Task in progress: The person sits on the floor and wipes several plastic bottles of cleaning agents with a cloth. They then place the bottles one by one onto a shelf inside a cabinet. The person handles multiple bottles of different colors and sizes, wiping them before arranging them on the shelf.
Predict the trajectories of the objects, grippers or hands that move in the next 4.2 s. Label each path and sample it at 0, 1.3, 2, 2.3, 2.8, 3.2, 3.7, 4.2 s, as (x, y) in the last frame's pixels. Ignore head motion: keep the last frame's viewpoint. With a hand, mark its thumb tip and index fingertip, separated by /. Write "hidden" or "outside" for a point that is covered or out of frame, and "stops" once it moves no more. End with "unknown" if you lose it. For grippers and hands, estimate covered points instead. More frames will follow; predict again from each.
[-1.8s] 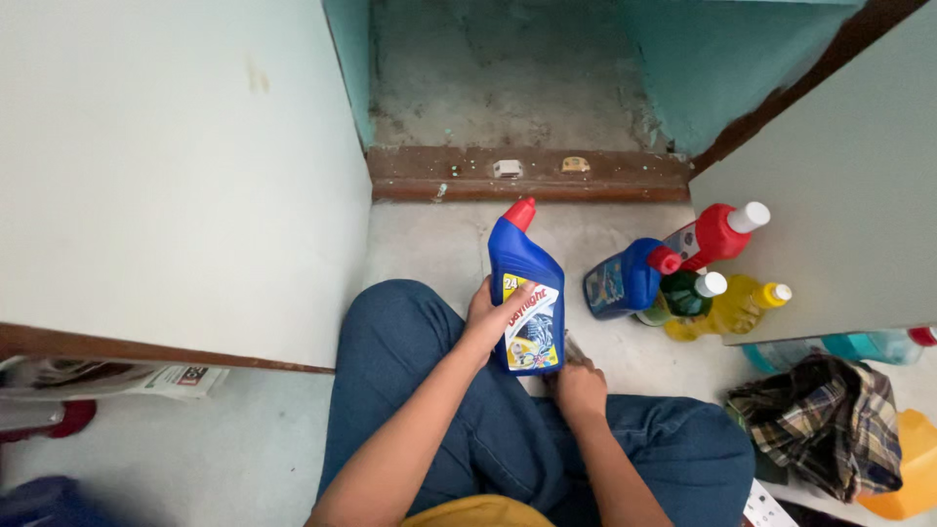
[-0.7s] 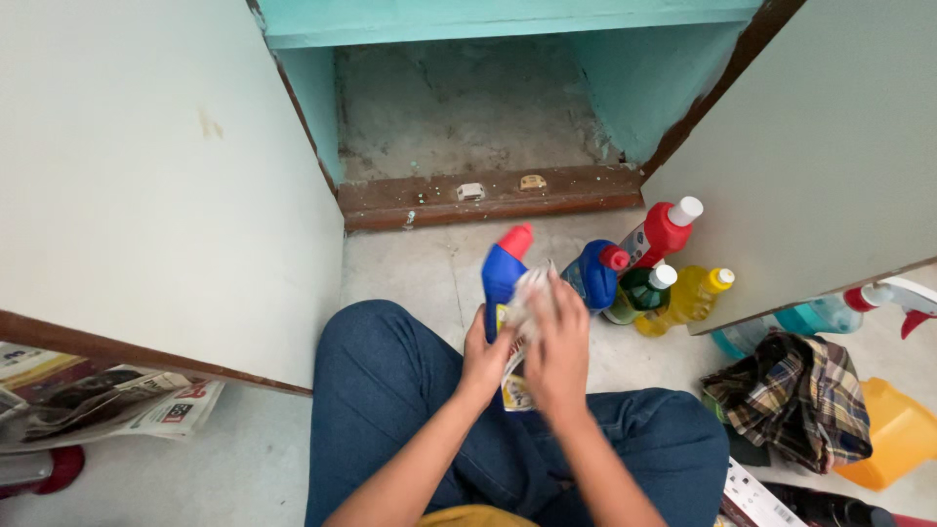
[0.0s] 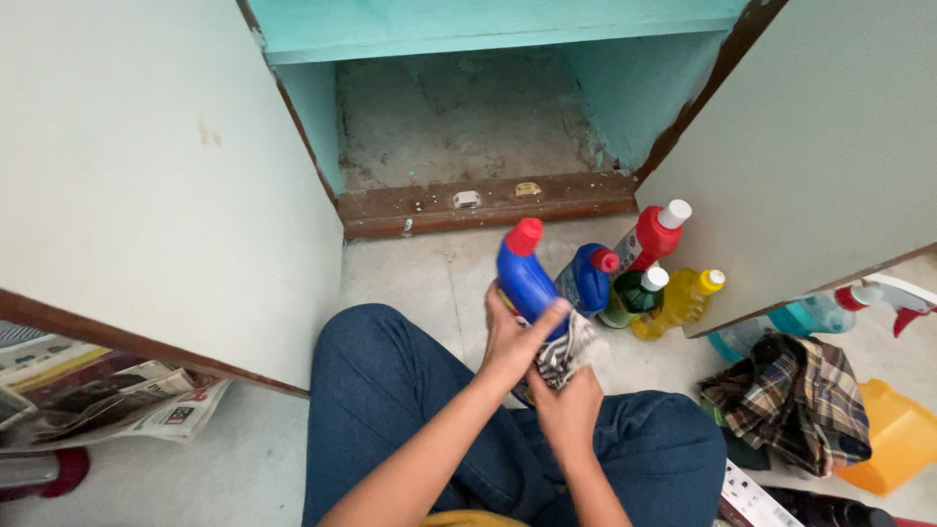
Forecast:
blue Daynight cleaner bottle with red cap: (533, 296) (553, 335) (542, 339) (541, 330) (539, 318) (545, 326) (550, 344) (550, 354)
small checkered cloth: (568, 353) (608, 339) (586, 411) (594, 382) (549, 326) (612, 341) (567, 298) (585, 340)
left hand: (557, 305)/(502, 276) (548, 320)/(534, 302) (528, 321)/(515, 301) (541, 327)/(524, 291) (533, 347)/(527, 300) (554, 345)/(539, 305) (566, 365)/(552, 336) (566, 347)/(547, 308)
right hand: (530, 361)/(557, 351) (580, 349)/(587, 334) (591, 388)/(566, 382) (588, 363)/(573, 363) (557, 353)/(581, 302) (594, 349)/(594, 349) (557, 292)/(575, 283) (573, 332)/(582, 311)

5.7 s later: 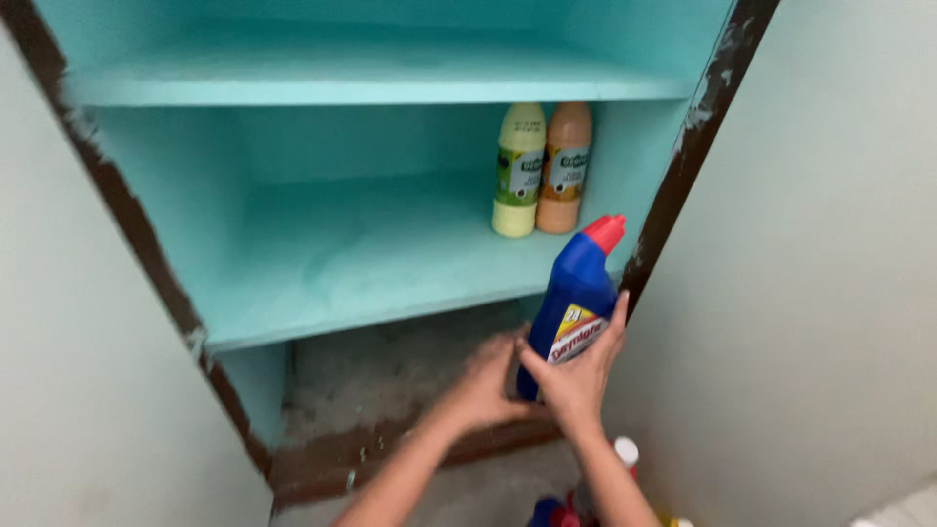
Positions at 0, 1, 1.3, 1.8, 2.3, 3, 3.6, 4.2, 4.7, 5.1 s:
blue Daynight cleaner bottle with red cap: (572, 312) (569, 187) (564, 188) (565, 189) (597, 268) stops
blue cleaner bottle with light-blue label: (553, 514) (553, 514) (553, 514) (553, 514) (553, 514) (553, 514) outside outside outside outside
left hand: (541, 412)/(524, 324) (565, 289)/(547, 236) (558, 294)/(545, 250) (557, 297)/(548, 251) (556, 298)/(543, 257) (566, 374)/(550, 301) outside outside outside outside
right hand: (522, 343)/(633, 293) (545, 229)/(617, 200) (543, 238)/(614, 207) (543, 246)/(609, 218) (548, 257)/(600, 226) outside outside outside outside outside

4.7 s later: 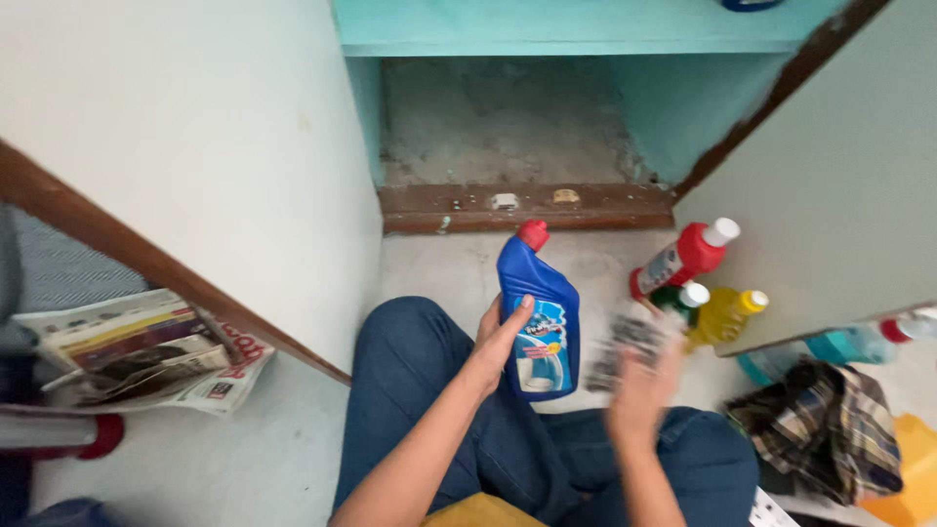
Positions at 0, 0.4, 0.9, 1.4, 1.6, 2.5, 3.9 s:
blue Daynight cleaner bottle with red cap: (750, 4) (750, 4) (750, 4) (750, 4) (750, 4) (750, 4) outside
small checkered cloth: (627, 348) (574, 395) (640, 365) (604, 388) (655, 364) hidden hidden
blue cleaner bottle with light-blue label: (539, 318) (551, 327) (590, 375) (594, 361) (604, 367) (661, 176) outside
left hand: (528, 301)/(534, 295) (544, 307)/(548, 299) (601, 374)/(594, 343) (591, 376)/(581, 333) (608, 365)/(605, 335) (671, 182)/(647, 155) outside
right hand: (624, 352)/(637, 328) (587, 418)/(576, 383) (655, 356)/(641, 343) (608, 410)/(609, 388) (679, 350)/(667, 325) (597, 231)/(726, 188) outside

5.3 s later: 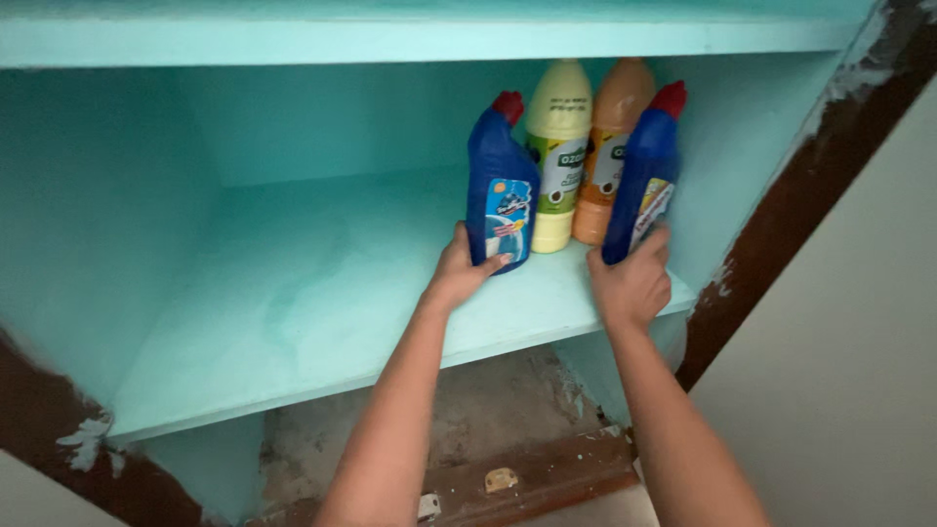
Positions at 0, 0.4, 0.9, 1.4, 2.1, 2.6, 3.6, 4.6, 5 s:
blue Daynight cleaner bottle with red cap: (644, 183) (652, 184) (637, 193) (637, 181) (642, 187) (634, 184) (641, 186) (672, 197) (672, 197)
blue cleaner bottle with light-blue label: (502, 190) (502, 186) (492, 190) (491, 182) (493, 181) (534, 203) (558, 193) (594, 264) (594, 264)
left hand: (507, 257)/(479, 227) (499, 253)/(470, 217) (492, 255)/(464, 218) (493, 248)/(463, 208) (491, 246)/(462, 207) (528, 271)/(509, 240) (557, 261)/(530, 239) (566, 371)/(529, 300) outside
right hand: (594, 251)/(663, 226) (599, 230)/(680, 201) (601, 179)/(671, 132) (590, 231)/(686, 185) (586, 239)/(688, 202) (581, 241)/(681, 209) (590, 256)/(671, 230) outside outside

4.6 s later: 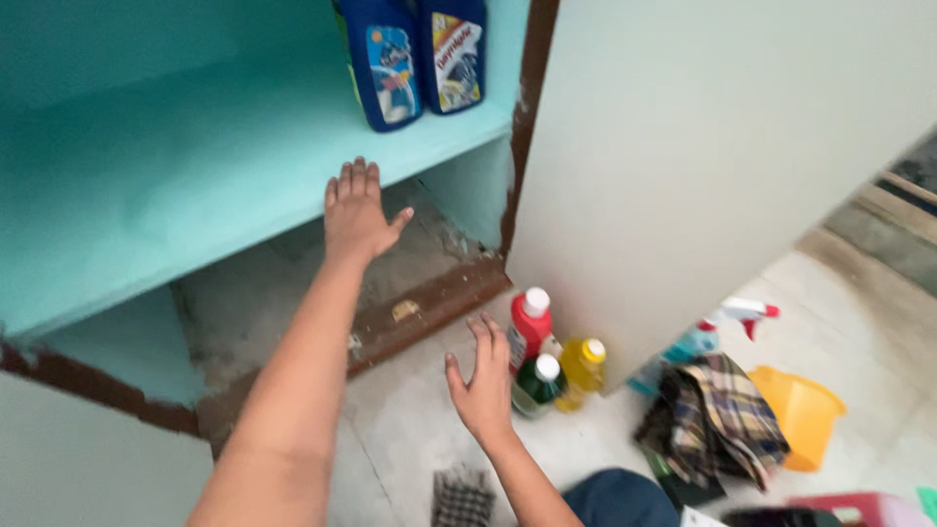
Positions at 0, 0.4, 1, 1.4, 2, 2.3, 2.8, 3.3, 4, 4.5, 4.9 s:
small checkered cloth: (463, 499) (463, 499) (463, 499) (463, 499) (463, 499) (463, 499) (463, 499) (463, 499) (489, 508) (508, 514) (545, 493)
pink Fresh Day cleaner bottle: (857, 512) (857, 512) (857, 512) (857, 512) (857, 512) (857, 512) outside outside outside outside outside
left hand: (410, 211)/(370, 163) (465, 470)/(449, 444) (555, 432)/(545, 437) (644, 514)/(632, 440) outside outside outside outside (480, 519)/(484, 503) (375, 501)/(384, 520) (381, 500)/(396, 507)
right hand: (452, 360)/(474, 320) (552, 362)/(574, 339) (587, 439)/(564, 430) (667, 444)/(590, 420) outside outside outside outside (509, 514)/(520, 456) outside (569, 479)/(567, 490)

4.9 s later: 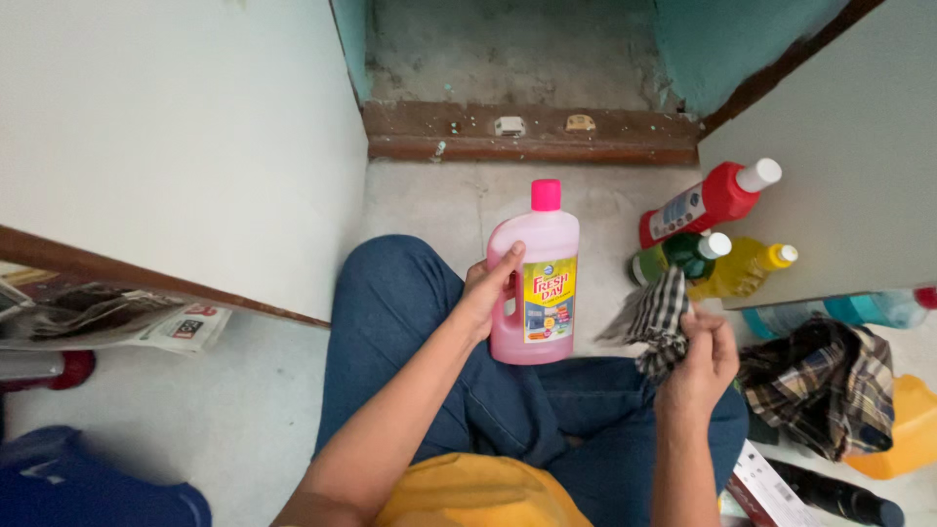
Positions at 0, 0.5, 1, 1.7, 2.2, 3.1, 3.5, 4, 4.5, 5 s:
small checkered cloth: (653, 322) (604, 309) (623, 332) (593, 384) (649, 365) (635, 359) (680, 330) (665, 311) (636, 329) hidden
pink Fresh Day cleaner bottle: (534, 283) (570, 301) (590, 325) (585, 306) (596, 320) (580, 333) (584, 328) (574, 324) (569, 320) (579, 322)
left hand: (517, 249)/(520, 264) (545, 263)/(547, 288) (569, 285)/(572, 311) (559, 274)/(562, 295) (569, 264)/(573, 274) (598, 312)/(592, 287) (585, 351)/(600, 290) (578, 350)/(602, 287) (601, 333)/(588, 283) (603, 348)/(618, 277)
right hand: (692, 320)/(684, 328) (546, 348)/(570, 296) (584, 328)/(664, 290) (562, 400)/(566, 362) (584, 364)/(621, 323) (618, 361)/(640, 325) (678, 342)/(681, 302) (664, 333)/(649, 290) (641, 349)/(648, 297) (643, 291)/(668, 320)

